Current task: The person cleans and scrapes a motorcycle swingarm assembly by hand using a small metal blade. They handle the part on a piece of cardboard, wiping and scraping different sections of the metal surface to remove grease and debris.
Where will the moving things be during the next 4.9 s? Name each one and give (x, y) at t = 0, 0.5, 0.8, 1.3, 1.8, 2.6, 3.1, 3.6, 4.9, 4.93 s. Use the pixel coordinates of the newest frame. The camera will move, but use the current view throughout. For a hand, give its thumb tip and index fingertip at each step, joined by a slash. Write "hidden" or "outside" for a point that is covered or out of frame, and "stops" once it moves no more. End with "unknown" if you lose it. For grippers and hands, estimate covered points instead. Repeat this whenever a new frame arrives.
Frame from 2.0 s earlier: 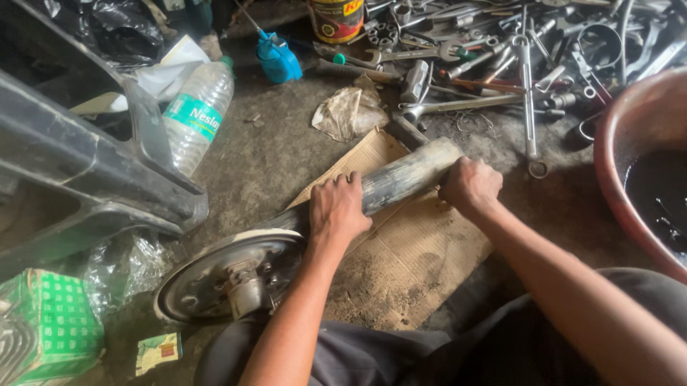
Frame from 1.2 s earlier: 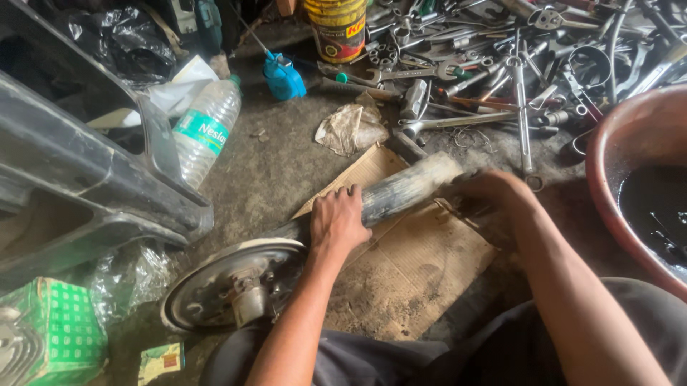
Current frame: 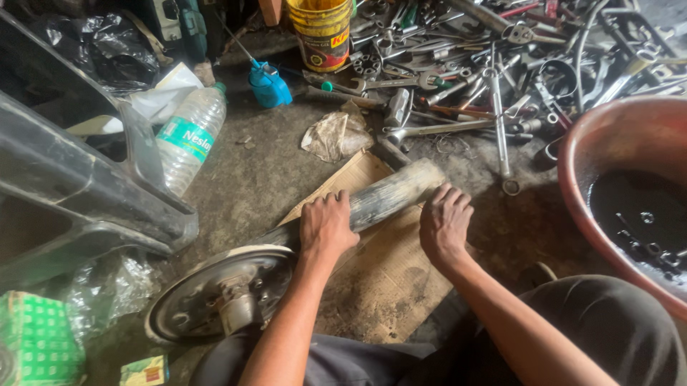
right hand: (438, 208)/(454, 187) (437, 203)/(446, 199) (423, 200)/(437, 201) (424, 200)/(442, 208) (432, 209)/(438, 211) (430, 200)/(446, 201) (434, 201)/(449, 195) (427, 193)/(443, 212) (435, 194)/(431, 202) (436, 198)/(429, 204)

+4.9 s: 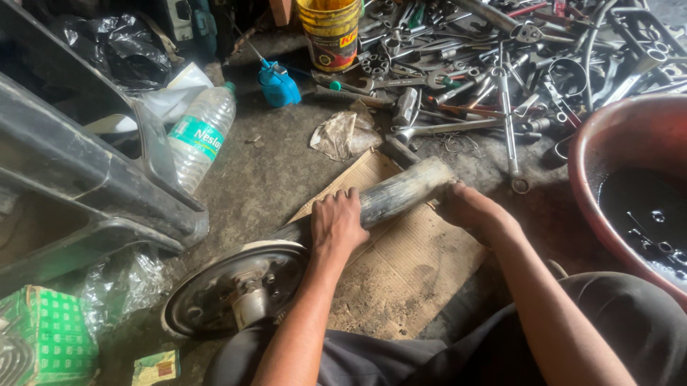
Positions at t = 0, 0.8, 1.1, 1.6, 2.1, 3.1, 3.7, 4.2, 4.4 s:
right hand: (444, 195)/(438, 201) (431, 195)/(445, 204) (434, 195)/(437, 206) (438, 202)/(446, 205) (441, 192)/(448, 201) (430, 195)/(454, 205) (431, 197)/(431, 206) (443, 182)/(435, 189) (475, 167)/(494, 176)

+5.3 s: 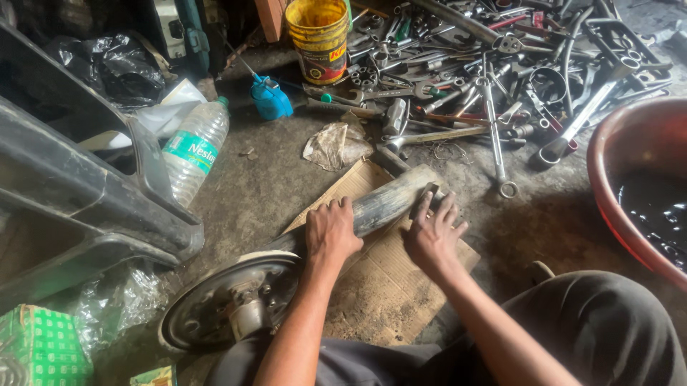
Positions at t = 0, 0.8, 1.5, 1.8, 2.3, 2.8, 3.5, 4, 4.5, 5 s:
left hand: (353, 240)/(342, 205) (350, 238)/(344, 204) (349, 232)/(347, 205) (360, 230)/(352, 201) (351, 237)/(344, 204) (341, 216)/(343, 197) (346, 234)/(342, 203) (348, 240)/(342, 205) (353, 239)/(344, 206) (348, 236)/(343, 204)
right hand: (417, 224)/(432, 187) (411, 224)/(392, 188) (429, 183)/(393, 170) (421, 212)/(389, 191) (426, 204)/(393, 184) (389, 216)/(389, 200) (408, 184)/(410, 182) (424, 183)/(429, 155) (416, 179)/(444, 158) (393, 186)/(432, 162)

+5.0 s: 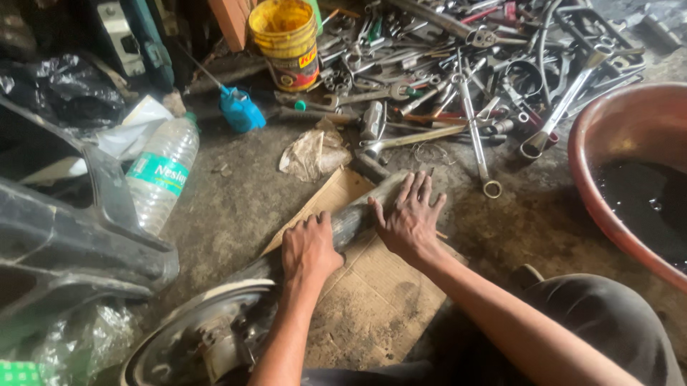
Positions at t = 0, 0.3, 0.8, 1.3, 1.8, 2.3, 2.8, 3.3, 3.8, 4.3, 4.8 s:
metal swingarm with round brake plate: (279, 261) (278, 262) (280, 262) (281, 260) (278, 258) (279, 259) (267, 262) (262, 259) (272, 257) (265, 260) (265, 259)
dark strip of sandpaper: hidden hidden hidden (422, 181) (441, 179) (425, 179) (413, 159) (403, 183) (429, 188) (393, 209) (399, 214)
left hand: (328, 253)/(321, 219) (326, 251)/(321, 219) (323, 249)/(321, 216) (337, 257)/(324, 220) (324, 251)/(318, 213) (319, 265)/(302, 244) (308, 267)/(293, 242) (285, 259)/(281, 240) (323, 253)/(306, 214) (313, 249)/(306, 221) (317, 255)/(303, 222)
right hand: (372, 198)/(412, 171) (350, 230)/(391, 199) (365, 230)/(398, 185) (422, 189)/(415, 190) (439, 178)/(434, 167) (423, 172)/(422, 164) (408, 156)/(399, 147) (395, 188)/(388, 179) (430, 181)/(418, 180) (394, 213)/(382, 217) (395, 211)/(388, 209)

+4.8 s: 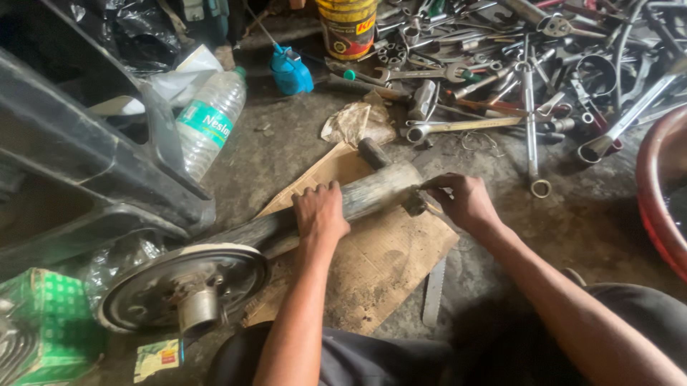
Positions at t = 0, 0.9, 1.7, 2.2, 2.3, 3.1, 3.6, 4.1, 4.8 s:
dark strip of sandpaper: (427, 194) (422, 194) (413, 192) (408, 195) (393, 207) (402, 197) (421, 184) (410, 193) (418, 186)
right hand: (424, 190)/(417, 187) (420, 205)/(412, 195) (422, 192)/(401, 195) (408, 195)/(398, 195) (398, 199)/(391, 195) (403, 196)/(392, 193) (427, 183)/(418, 184) (426, 186)/(411, 178) (413, 186)/(405, 190)

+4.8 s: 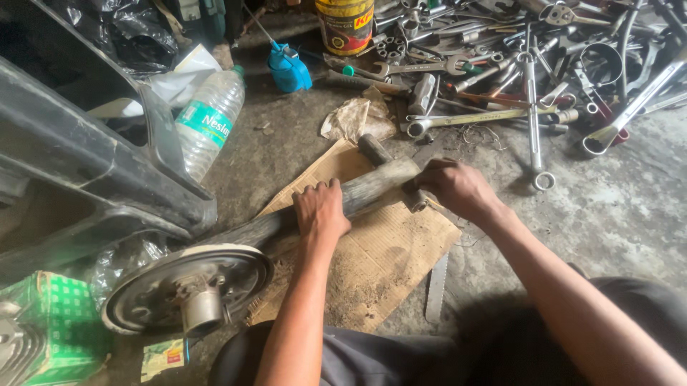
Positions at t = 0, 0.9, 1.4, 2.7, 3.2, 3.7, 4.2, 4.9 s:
dark strip of sandpaper: (416, 182) (423, 183) (415, 188) (414, 183) (417, 185) (413, 184) (406, 193) (416, 182)
left hand: (340, 222)/(331, 190) (358, 200)/(373, 172) (389, 212)/(404, 187) (389, 225)/(397, 207) (386, 215)/(392, 211) (387, 221)/(390, 222) (386, 223)/(386, 234) (389, 220)/(392, 221)
right hand: (411, 183)/(404, 187) (422, 188)/(418, 186) (416, 191)/(413, 186) (428, 166)/(435, 163) (430, 171)/(443, 169) (427, 165)/(443, 165) (414, 181)/(425, 174) (427, 168)/(430, 166)

